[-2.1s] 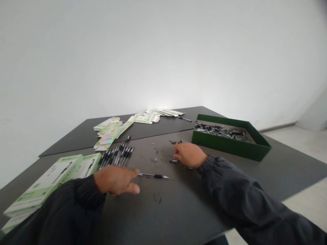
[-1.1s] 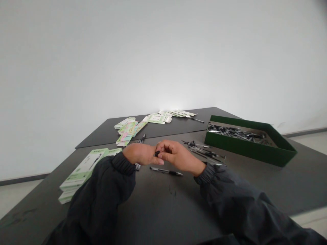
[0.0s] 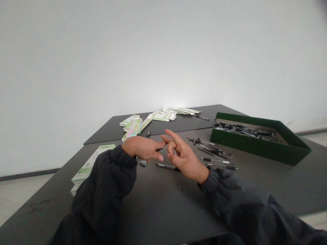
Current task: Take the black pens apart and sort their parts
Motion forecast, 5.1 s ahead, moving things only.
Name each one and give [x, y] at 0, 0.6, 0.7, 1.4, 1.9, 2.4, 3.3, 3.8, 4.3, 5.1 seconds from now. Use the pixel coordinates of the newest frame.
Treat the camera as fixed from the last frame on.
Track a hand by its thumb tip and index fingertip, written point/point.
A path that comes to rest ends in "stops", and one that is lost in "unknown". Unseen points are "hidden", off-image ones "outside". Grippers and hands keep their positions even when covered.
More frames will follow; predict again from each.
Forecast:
left hand: [163, 160]/[164, 152] [161, 161]/[166, 153] [161, 161]/[167, 150] [161, 163]/[167, 152] [161, 163]/[166, 156] [158, 164]/[167, 157] [158, 163]/[165, 158] [158, 165]/[161, 162] [161, 161]/[159, 161] [162, 160]/[159, 161]
right hand: [169, 155]/[166, 132] [170, 155]/[168, 133] [171, 152]/[169, 135] [171, 155]/[167, 135] [171, 155]/[167, 138] [170, 158]/[167, 139] [170, 158]/[166, 139] [164, 161]/[162, 145] [163, 146]/[163, 151] [167, 146]/[165, 145]

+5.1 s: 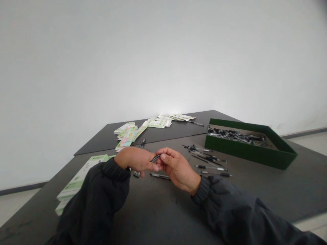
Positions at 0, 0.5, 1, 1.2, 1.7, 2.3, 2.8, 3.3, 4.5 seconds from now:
clear pen cap with black clip: [155, 158] [163, 154] [168, 150] [168, 150] [169, 148] [170, 149] [170, 147] [170, 147] [174, 141]
left hand: [157, 170]/[154, 172] [157, 172]/[159, 169] [158, 175]/[166, 162] [159, 177]/[165, 165] [159, 179]/[166, 170] [160, 182]/[165, 175] [160, 182]/[163, 178] [159, 182]/[161, 181] [147, 186]/[156, 177]
right hand: [161, 156]/[160, 155] [167, 148]/[167, 152] [169, 147]/[167, 143] [168, 150]/[168, 142] [170, 149]/[169, 143] [171, 147]/[171, 143] [170, 147]/[170, 141] [170, 147]/[171, 140] [174, 143]/[173, 138]

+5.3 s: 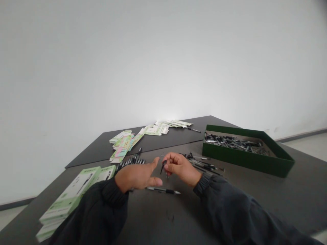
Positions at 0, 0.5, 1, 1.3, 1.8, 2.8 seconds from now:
clear pen cap with black clip: [163, 166] [156, 172] [154, 174] [151, 175] [152, 177] [149, 179]
left hand: [160, 183]/[158, 160] [160, 185]/[155, 182] [157, 185]/[159, 163] [156, 186]/[157, 173] [155, 188]/[156, 182] [153, 190]/[157, 186]
right hand: [164, 166]/[165, 164] [156, 176]/[157, 172] [166, 172]/[160, 157] [164, 179]/[158, 155] [163, 183]/[157, 156] [161, 185]/[156, 158]

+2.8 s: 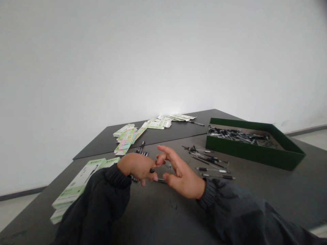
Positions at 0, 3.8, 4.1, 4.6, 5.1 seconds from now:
clear pen cap with black clip: [152, 170] [152, 183] [149, 183] [151, 173] [151, 167]
left hand: [156, 180]/[160, 177] [148, 191]/[166, 184] [148, 189]/[164, 177] [154, 179]/[162, 167] [154, 177]/[153, 181]
right hand: [163, 176]/[158, 149] [212, 127]/[175, 129] [193, 126]/[176, 132] [174, 152]/[174, 146] [154, 164]/[157, 165]

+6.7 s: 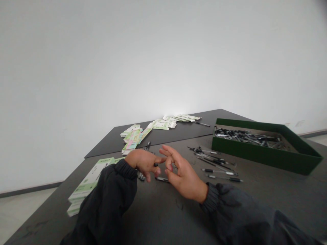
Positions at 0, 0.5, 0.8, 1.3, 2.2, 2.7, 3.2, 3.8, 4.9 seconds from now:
left hand: [157, 177]/[160, 176] [151, 182]/[157, 178] [156, 178]/[162, 176] [160, 176]/[164, 175] [160, 175]/[164, 174] stops

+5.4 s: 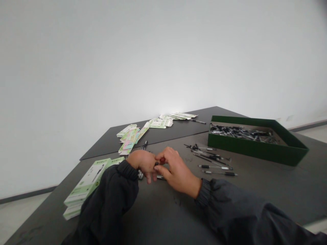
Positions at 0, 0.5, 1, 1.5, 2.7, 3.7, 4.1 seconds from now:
clear pen cap with black clip: [157, 163] [163, 157] [164, 157] [167, 155] [166, 151] [167, 152] [163, 159]
left hand: [150, 183]/[152, 183] [161, 170]/[159, 172] [162, 172]/[160, 173] [163, 174]/[164, 175] [164, 180]/[169, 173] stops
right hand: [158, 168]/[157, 162] [165, 151]/[167, 156] [167, 150]/[168, 155] [169, 147]/[170, 152] [169, 150]/[169, 144] [170, 152]/[167, 147] [172, 151]/[171, 146]

